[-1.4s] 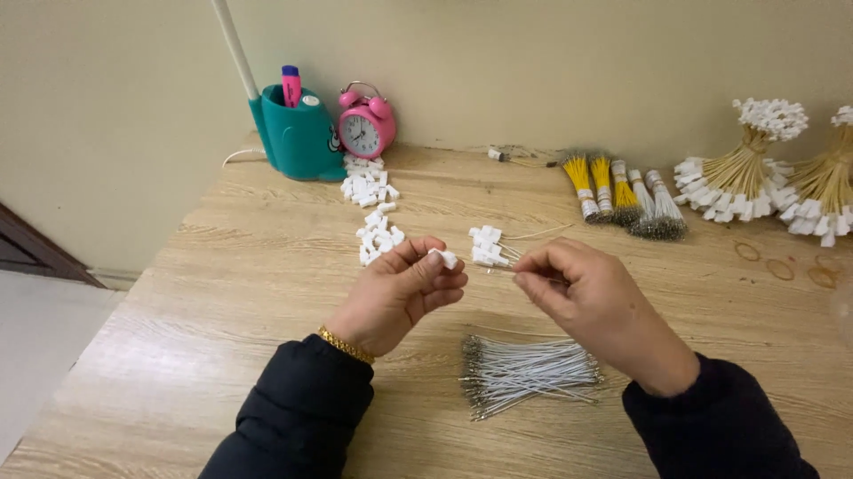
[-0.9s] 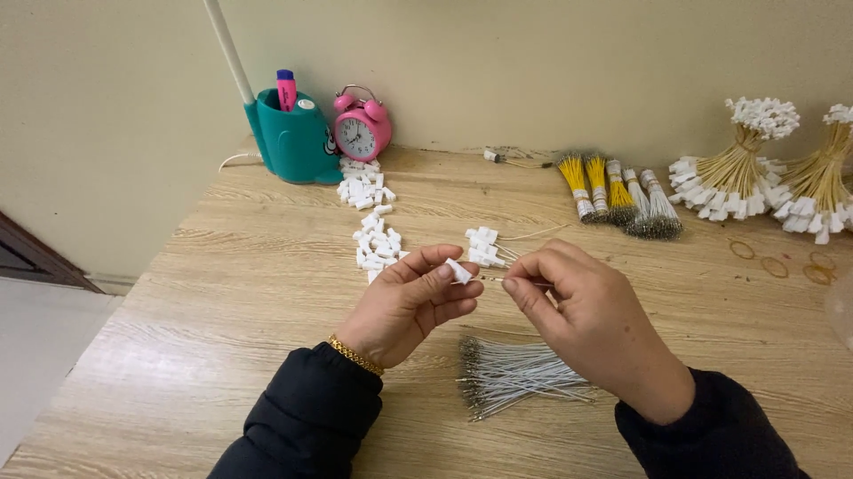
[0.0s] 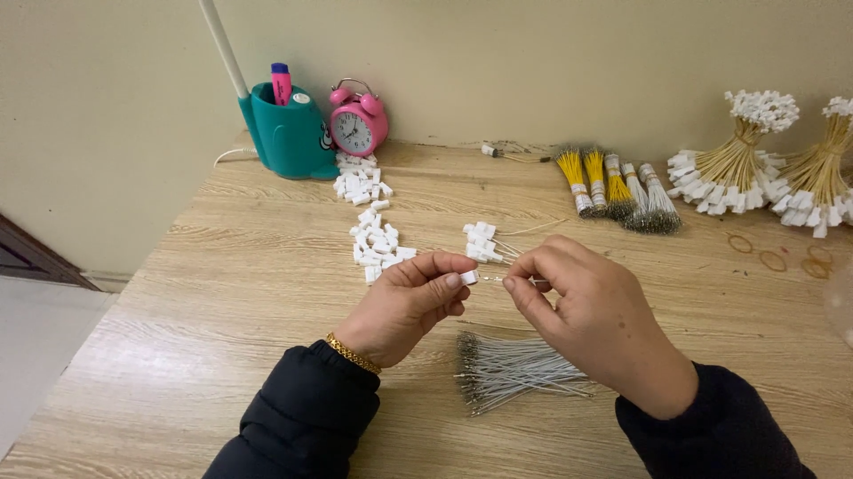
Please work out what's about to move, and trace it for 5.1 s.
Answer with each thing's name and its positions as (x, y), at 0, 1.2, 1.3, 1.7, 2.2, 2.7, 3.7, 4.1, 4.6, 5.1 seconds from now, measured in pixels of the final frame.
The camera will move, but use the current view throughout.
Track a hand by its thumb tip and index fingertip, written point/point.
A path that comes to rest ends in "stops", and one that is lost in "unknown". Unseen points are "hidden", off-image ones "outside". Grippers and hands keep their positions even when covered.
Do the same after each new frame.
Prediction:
left hand: (458, 281)/(471, 268) (457, 282)/(466, 274) (457, 282)/(465, 273) (462, 286)/(465, 277) (462, 284)/(464, 277) (454, 281)/(459, 272) (464, 285)/(467, 279) (407, 257)/(406, 239) (405, 286)/(392, 270) (390, 284)/(390, 275)
right hand: (512, 282)/(516, 292) (504, 286)/(506, 285) (502, 287)/(504, 286) (501, 287)/(503, 288) (500, 288)/(503, 293) (515, 283)/(518, 291) (497, 291)/(499, 293) (499, 267)/(496, 263) (495, 334)/(497, 327) (493, 334)/(505, 333)

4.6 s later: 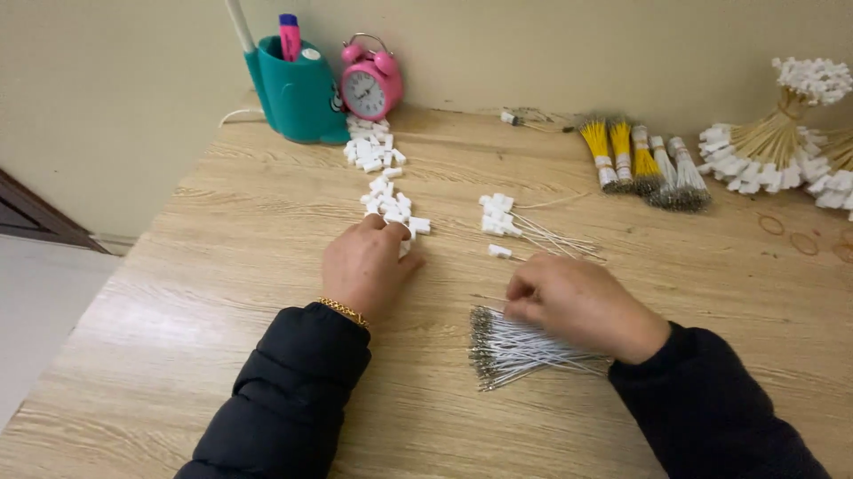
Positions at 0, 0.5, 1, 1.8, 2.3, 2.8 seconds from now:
small white plastic connector: hidden hidden (467, 238) (475, 236) (479, 238) (490, 243)
left hand: (418, 258)/(405, 242) (403, 256)/(402, 247) (468, 243)/(471, 232) (462, 232)/(472, 219) (466, 231)/(473, 222) (477, 243)/(477, 232)
right hand: (512, 310)/(514, 303) (509, 310)/(522, 310) (535, 255)/(533, 258) (529, 261)/(522, 269) (532, 260)/(524, 267) (519, 264)/(517, 255)

